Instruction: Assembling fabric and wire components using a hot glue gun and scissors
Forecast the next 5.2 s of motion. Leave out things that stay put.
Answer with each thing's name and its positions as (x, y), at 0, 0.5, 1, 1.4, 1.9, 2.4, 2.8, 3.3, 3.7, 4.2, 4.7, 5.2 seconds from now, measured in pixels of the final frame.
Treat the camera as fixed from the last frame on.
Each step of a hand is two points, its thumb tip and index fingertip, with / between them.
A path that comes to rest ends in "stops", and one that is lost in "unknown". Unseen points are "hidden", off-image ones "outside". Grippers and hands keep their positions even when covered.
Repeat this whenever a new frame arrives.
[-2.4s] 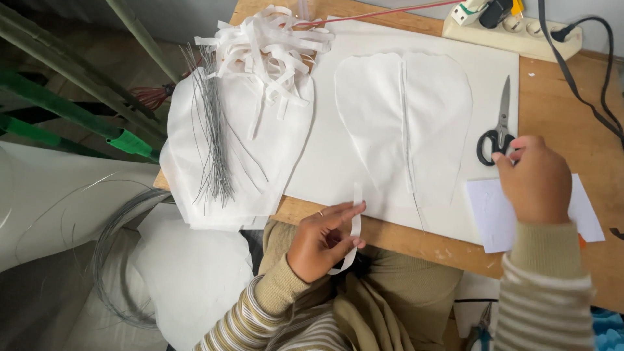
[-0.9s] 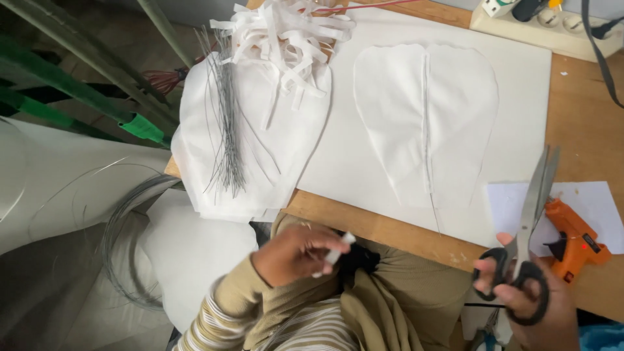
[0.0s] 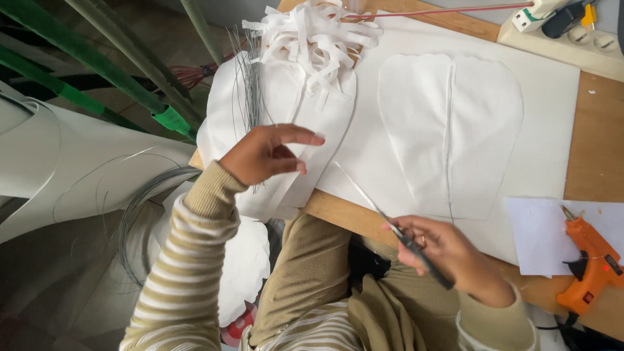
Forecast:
black-handled scissors: (395, 229) (471, 189) (408, 208) (390, 198) (373, 244) (378, 234) (378, 233) (378, 235) (502, 213) (526, 197) stops
long white fabric strip: (295, 175) (295, 173) (314, 175) (308, 178) (307, 195) (303, 195) (301, 196) (302, 196) (298, 182) stops
small white fabric piece: hidden hidden hidden hidden hidden hidden hidden (342, 172) (355, 168) (372, 163) (422, 213) hidden
orange hot glue gun: (592, 253) (592, 253) (592, 253) (592, 253) (592, 253) (592, 253) (592, 253) (592, 253) (592, 253) (592, 253) (592, 253) outside
left hand: (306, 166)/(320, 141) (318, 158)/(335, 133) (335, 163)/(356, 134) (331, 170)/(353, 137) (317, 197)/(343, 172) (322, 197)/(351, 169) (319, 200)/(350, 172) (318, 196)/(347, 169) (310, 142)/(316, 125) (375, 166)/(379, 160) (423, 214)/(424, 215) (418, 230)/(416, 238)
right hand: (410, 249)/(388, 227) (480, 231)/(449, 200) (409, 235)/(399, 219) (392, 233)/(390, 209) (373, 274)/(369, 251) (388, 267)/(375, 245) (385, 268)/(375, 244) (383, 270)/(379, 243) (495, 236)/(505, 226) (534, 221)/(535, 208) (573, 269)/(597, 293) (589, 282)/(588, 286)

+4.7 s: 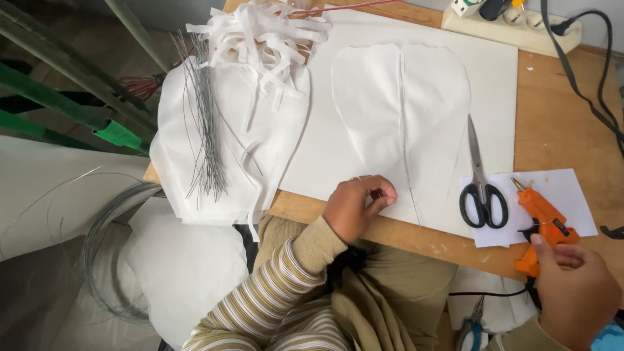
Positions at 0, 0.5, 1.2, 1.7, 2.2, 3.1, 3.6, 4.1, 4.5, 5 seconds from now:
small white fabric piece: (390, 200) hidden hidden hidden hidden hidden hidden hidden hidden (405, 212)
orange hot glue gun: (546, 221) (577, 222) (472, 204) (466, 202) (467, 206) (469, 208) (472, 212) (484, 212) (542, 216) (561, 217)
left hand: (391, 200)/(392, 202) (389, 217)/(388, 224) (397, 217)/(393, 216) (399, 217)/(395, 214) (400, 216)/(395, 215) (399, 217)/(394, 216) (400, 216)/(395, 215) (401, 216)/(393, 216) (394, 217)/(396, 220) (403, 210)/(397, 199)
right hand: (535, 236)/(559, 255) (551, 246)/(551, 250) (474, 229)/(461, 222) (470, 223)/(457, 232) (467, 227)/(455, 243) (467, 230)/(468, 254) (470, 234)/(472, 261) (485, 232)/(472, 242) (536, 234)/(534, 241) (569, 231)/(569, 256)

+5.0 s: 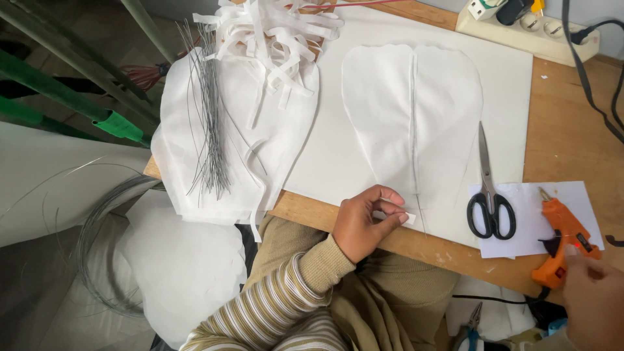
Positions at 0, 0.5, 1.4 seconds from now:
small white fabric piece: (409, 218) (416, 226) (422, 199)
left hand: (407, 217)/(400, 205) (415, 224)/(406, 217) (422, 271)/(428, 220)
right hand: (571, 244)/(570, 268) (423, 232)/(422, 226) (429, 195)/(428, 199)

